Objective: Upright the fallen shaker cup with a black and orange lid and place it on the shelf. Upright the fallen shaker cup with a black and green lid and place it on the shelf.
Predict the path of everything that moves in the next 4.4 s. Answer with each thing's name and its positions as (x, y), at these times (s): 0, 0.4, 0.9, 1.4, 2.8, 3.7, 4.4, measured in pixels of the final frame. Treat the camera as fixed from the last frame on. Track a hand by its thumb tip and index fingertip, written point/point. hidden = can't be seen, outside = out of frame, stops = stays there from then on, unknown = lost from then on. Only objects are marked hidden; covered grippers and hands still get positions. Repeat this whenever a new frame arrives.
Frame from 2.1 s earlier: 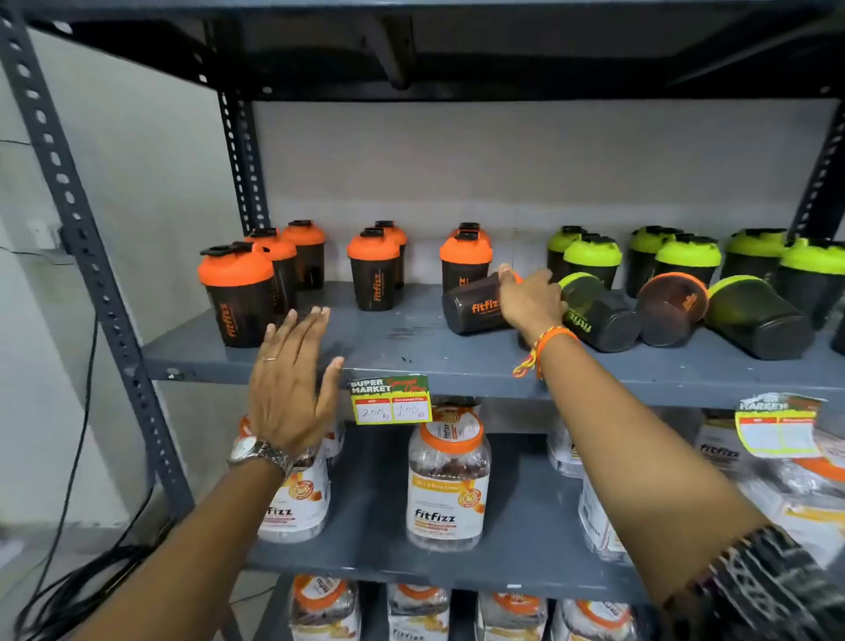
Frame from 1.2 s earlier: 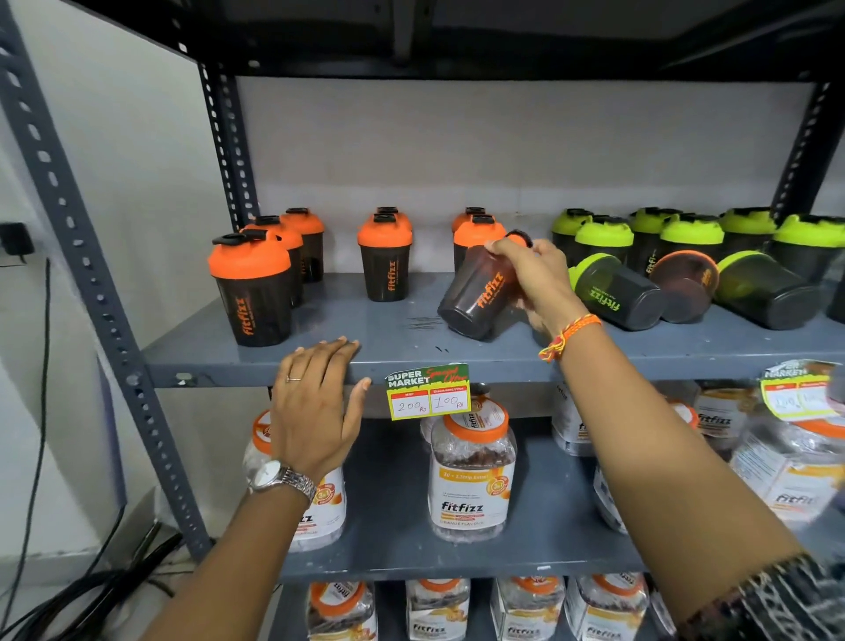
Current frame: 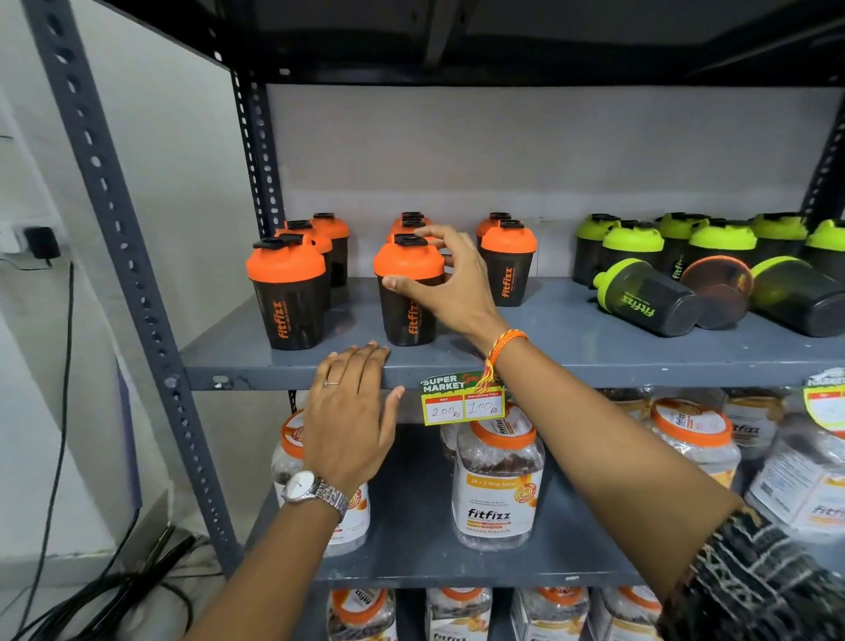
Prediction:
black shaker cup with green lid: (647, 297) (647, 297) (647, 297) (642, 299) (667, 287) stops
black shaker cup with orange lid: (717, 291) (717, 291) (717, 291) (717, 291) (717, 291) (712, 294) (781, 269)
left hand: (393, 386)/(377, 353) (399, 372)/(379, 341) (617, 383)/(596, 342) (612, 391)/(594, 354) (618, 391)/(597, 358) (614, 393)/(597, 356) (616, 390)/(580, 358)
right hand: (389, 281)/(419, 231) (484, 248)/(515, 221) (640, 253)/(673, 261) (624, 282)/(638, 256) (688, 302)/(698, 245) (719, 267)/(747, 287) (793, 277)/(780, 286)

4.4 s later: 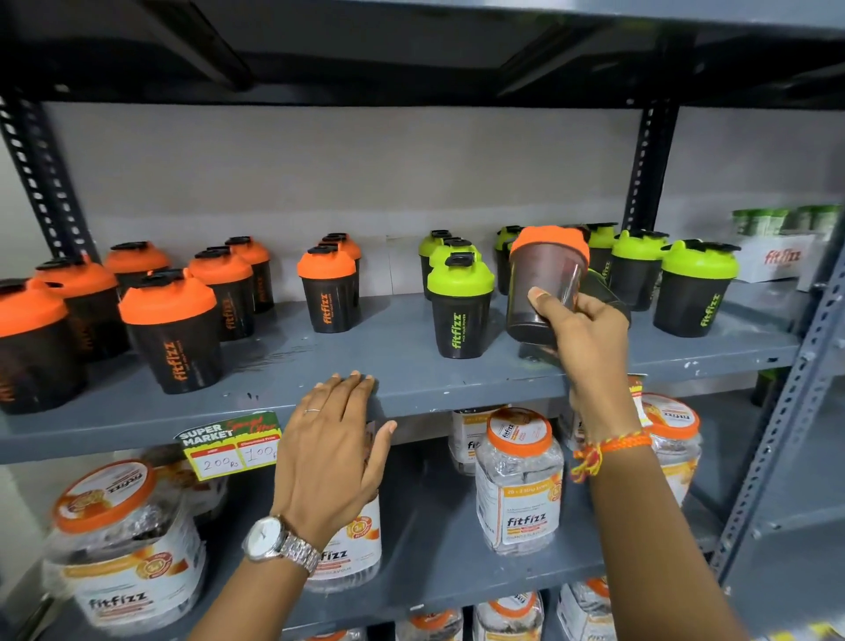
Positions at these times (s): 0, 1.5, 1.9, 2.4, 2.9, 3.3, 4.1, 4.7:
black shaker cup with green lid: (461, 307) (461, 307) (461, 307) (461, 307) (461, 307) (461, 307) (461, 306) (489, 305)
black shaker cup with orange lid: (545, 284) (332, 315) stops
black shaker cup with green lid: (603, 293) (603, 293) (603, 293) (588, 304) (592, 303) (581, 293) stops
left hand: (385, 421)/(364, 388) (331, 455)/(328, 395) (407, 430)/(392, 386) (463, 414)/(448, 375) (462, 414)/(451, 374) (467, 414)/(452, 376) (462, 361)/(448, 303) (491, 359)/(478, 313)
right hand: (530, 296)/(537, 303) (336, 367)/(372, 316) (492, 326)/(499, 313) (587, 278)/(611, 296) (591, 294)/(609, 300) (566, 307)/(597, 293) (602, 347)/(586, 288) (591, 352)/(585, 300)

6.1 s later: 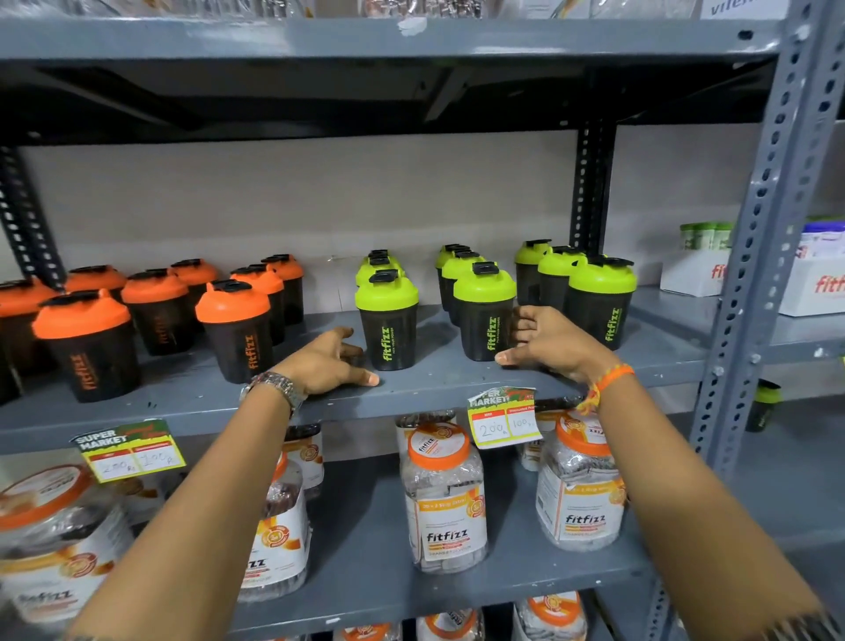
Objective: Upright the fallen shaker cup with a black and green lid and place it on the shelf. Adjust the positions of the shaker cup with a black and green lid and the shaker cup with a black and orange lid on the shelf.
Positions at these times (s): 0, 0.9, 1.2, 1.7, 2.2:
black shaker cup with orange lid: (238, 330) (235, 331) (220, 335) stops
left hand: (377, 386)/(353, 332) (105, 394)/(38, 350) (95, 397)/(75, 346) (84, 392)/(91, 350) (95, 392)/(88, 344)
right hand: (501, 369)/(504, 326) (255, 381)/(265, 322) (207, 389)/(243, 332) (227, 388)/(255, 339) (229, 391)/(255, 340)

